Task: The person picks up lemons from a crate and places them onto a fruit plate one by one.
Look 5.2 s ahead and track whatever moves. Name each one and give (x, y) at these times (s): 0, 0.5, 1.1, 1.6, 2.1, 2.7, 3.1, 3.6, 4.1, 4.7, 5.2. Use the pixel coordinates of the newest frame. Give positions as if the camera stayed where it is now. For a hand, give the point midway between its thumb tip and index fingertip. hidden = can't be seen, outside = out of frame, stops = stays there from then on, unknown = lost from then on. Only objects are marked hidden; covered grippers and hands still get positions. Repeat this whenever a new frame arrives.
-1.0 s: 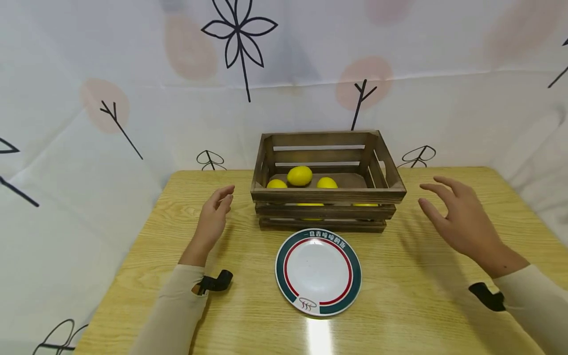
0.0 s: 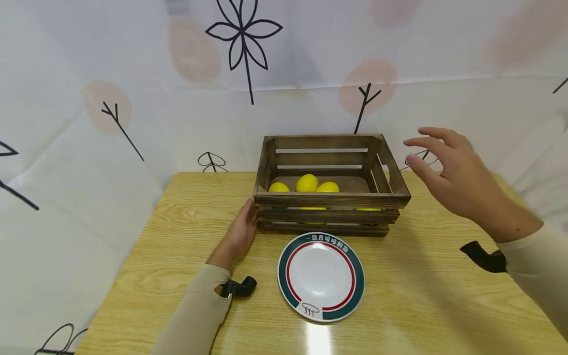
right hand: (417, 153) (380, 139) (355, 136) (333, 140) (323, 147) (314, 156) (311, 165) (309, 172) (307, 176) (305, 182) (306, 185)

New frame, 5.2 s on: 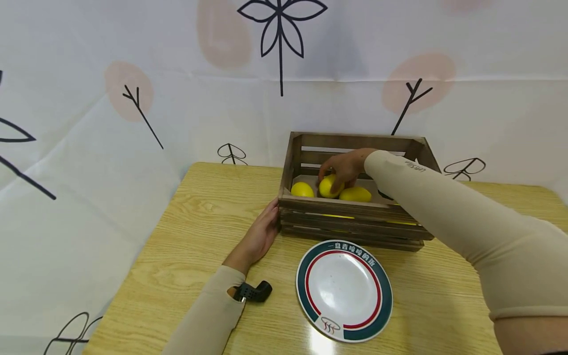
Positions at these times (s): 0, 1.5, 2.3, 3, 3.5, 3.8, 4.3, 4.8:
yellow lemon: (330, 186) (361, 159) (375, 169) (377, 195) (366, 225) (355, 247) (342, 264) (342, 274)
right hand: (334, 188) (362, 158) (378, 166) (381, 193) (371, 223) (360, 243) (346, 258) (344, 269)

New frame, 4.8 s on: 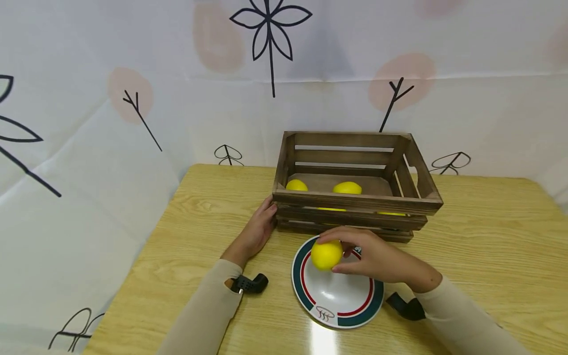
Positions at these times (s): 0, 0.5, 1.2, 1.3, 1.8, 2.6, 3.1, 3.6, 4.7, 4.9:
yellow lemon: (327, 254) (330, 261) (332, 260) (332, 260) (332, 259) (325, 284) stops
right hand: (334, 258) (335, 264) (336, 262) (336, 262) (338, 260) (359, 243) (373, 220) (364, 195) (352, 161) (348, 162)

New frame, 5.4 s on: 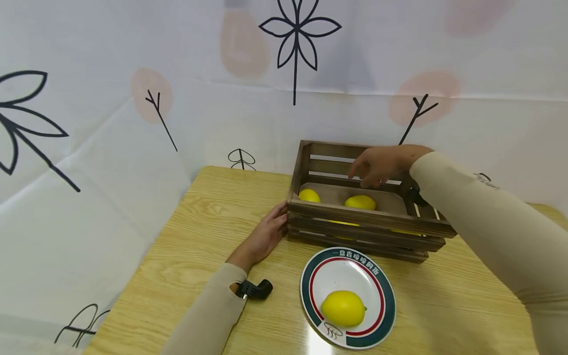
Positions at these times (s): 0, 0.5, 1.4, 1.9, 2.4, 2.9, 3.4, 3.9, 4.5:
yellow lemon: (360, 203) (360, 203) (359, 204) (358, 205) (357, 205) (358, 196) (357, 174) (367, 172) (369, 180)
right hand: (363, 183) (362, 191) (362, 200) (358, 203) (356, 205) (357, 195) (359, 174) (369, 170) (373, 182)

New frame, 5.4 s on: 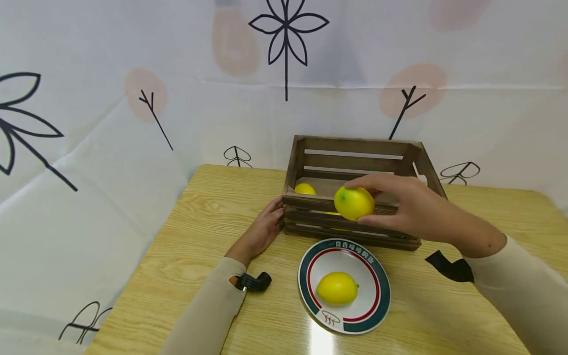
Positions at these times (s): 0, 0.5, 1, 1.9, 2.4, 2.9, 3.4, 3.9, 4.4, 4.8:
yellow lemon: (354, 203) (347, 225) (337, 238) (337, 250) (339, 254) stops
right hand: (363, 208) (357, 231) (346, 241) (343, 251) (343, 256) (345, 256) (346, 256) (349, 252) (359, 241) (382, 214)

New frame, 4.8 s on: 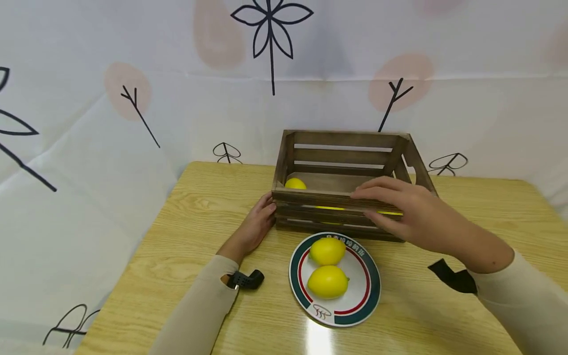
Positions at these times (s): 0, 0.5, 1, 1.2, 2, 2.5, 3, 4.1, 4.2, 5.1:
yellow lemon: (296, 184) (296, 184) (296, 184) (296, 184) (296, 184) (296, 184) (296, 184) (302, 184) (304, 184) (309, 182)
right hand: (368, 208) (378, 179) (373, 159) (360, 154) (326, 158) (310, 168) (303, 178) (302, 187) (302, 188) (307, 190)

